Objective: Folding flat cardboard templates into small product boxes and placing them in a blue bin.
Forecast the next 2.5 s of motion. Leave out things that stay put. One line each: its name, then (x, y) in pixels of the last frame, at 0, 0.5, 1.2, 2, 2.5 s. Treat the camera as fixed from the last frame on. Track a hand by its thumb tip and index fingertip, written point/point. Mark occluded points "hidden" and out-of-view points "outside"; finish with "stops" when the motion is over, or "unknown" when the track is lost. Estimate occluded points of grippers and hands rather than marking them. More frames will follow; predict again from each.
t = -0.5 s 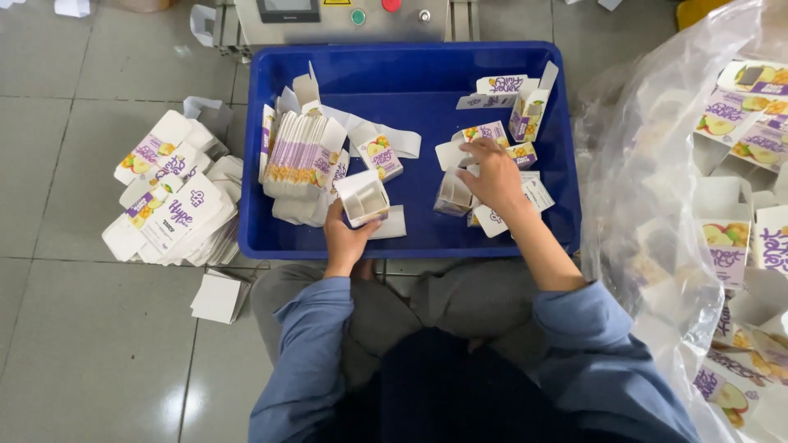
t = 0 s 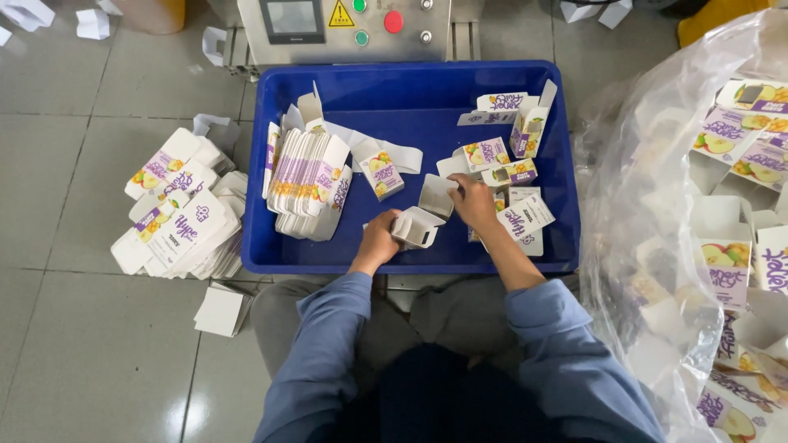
open white and purple product box: (416, 228) (420, 215) (485, 172) hidden hidden
open white and purple product box: (437, 197) (432, 189) (534, 144) hidden hidden
white Hype product box: (524, 218) (524, 218) (524, 218) (524, 218) (484, 200)
left hand: (401, 245)/(403, 215) (408, 236)/(402, 211) (397, 222)/(371, 186) (349, 209)/(337, 189) (362, 213)/(350, 186)
right hand: (451, 192)/(448, 177) (435, 220)/(441, 186) (535, 182)/(533, 165) (627, 194)/(643, 176) (495, 220)/(476, 183)

